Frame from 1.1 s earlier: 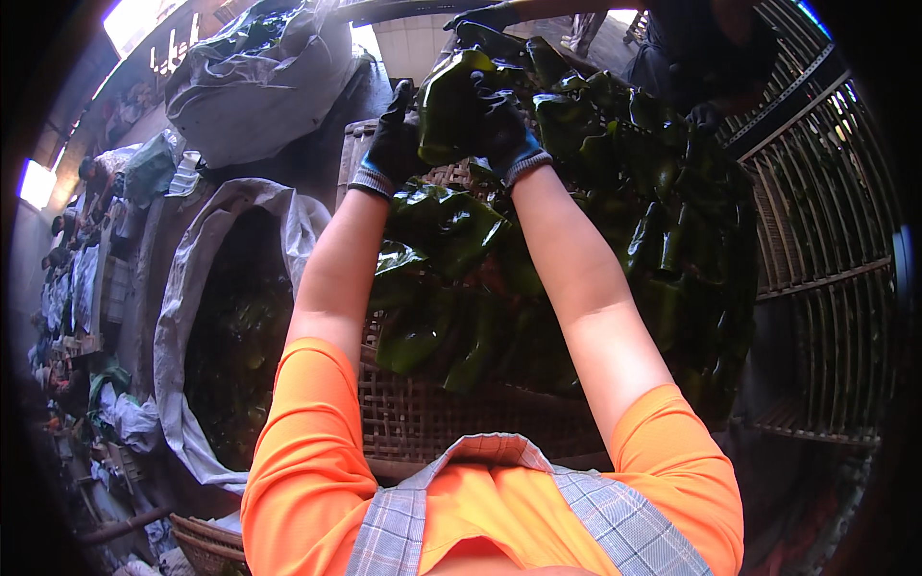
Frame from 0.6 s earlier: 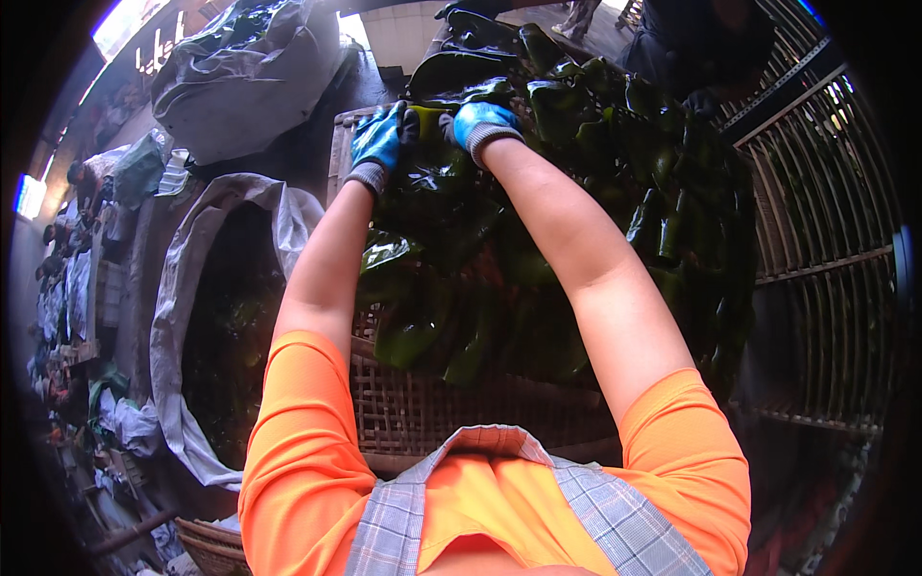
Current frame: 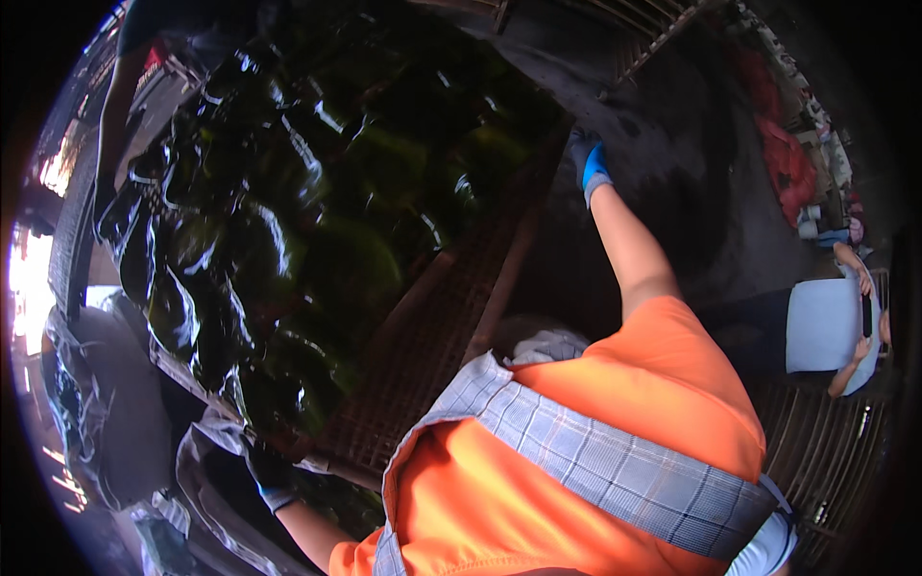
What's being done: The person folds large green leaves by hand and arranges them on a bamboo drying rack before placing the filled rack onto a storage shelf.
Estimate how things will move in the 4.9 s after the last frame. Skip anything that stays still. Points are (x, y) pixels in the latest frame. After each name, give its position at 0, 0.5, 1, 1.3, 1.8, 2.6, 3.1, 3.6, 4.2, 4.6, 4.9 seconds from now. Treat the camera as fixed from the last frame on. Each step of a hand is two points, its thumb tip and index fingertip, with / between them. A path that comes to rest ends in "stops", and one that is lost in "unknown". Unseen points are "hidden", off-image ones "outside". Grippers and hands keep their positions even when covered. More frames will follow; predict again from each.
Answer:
woven bamboo tray covered with green leaves: (324, 223) (383, 145) (414, 113) (394, 121) (372, 109) (357, 109) (362, 80) outside outside hidden hidden
left hand: (248, 439)/(260, 424) (296, 364)/(302, 350) (390, 303)/(393, 298) (287, 396)/(289, 385) (283, 409)/(282, 405) (334, 451)/(322, 441) (424, 371)/(429, 352) (543, 98)/(539, 96) (323, 467)/(342, 465) outside outside
right hand: (573, 127)/(574, 121) (524, 93)/(526, 93) (594, 59)/(570, 60) (596, 86)/(575, 83) (570, 99)/(550, 102) (583, 110)/(567, 115) (649, 235)/(623, 246) (671, 373)/(651, 378) (591, 245)/(573, 267) (273, 382)/(287, 386) (183, 466)/(187, 465)

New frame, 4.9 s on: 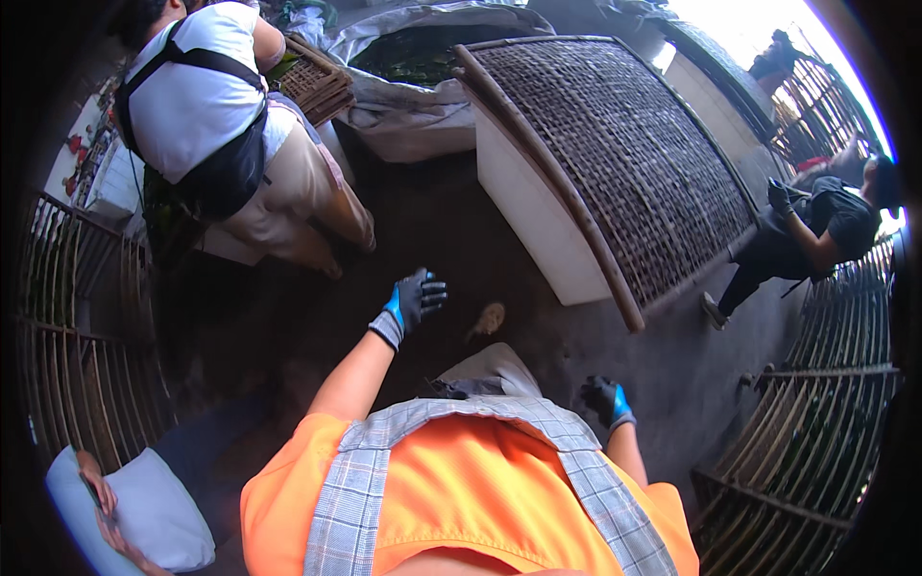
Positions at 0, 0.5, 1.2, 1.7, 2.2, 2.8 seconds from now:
left hand: (423, 268)/(435, 277) (344, 241)/(351, 254) (402, 74)/(405, 84) (417, 70)/(414, 77) (430, 61)/(423, 67) (435, 61)/(439, 63)
right hand: (592, 386)/(589, 387) (643, 345)/(647, 343) (551, 23)/(553, 17) (470, 53)/(472, 60) (489, 61)/(496, 67) (466, 62)/(465, 64)

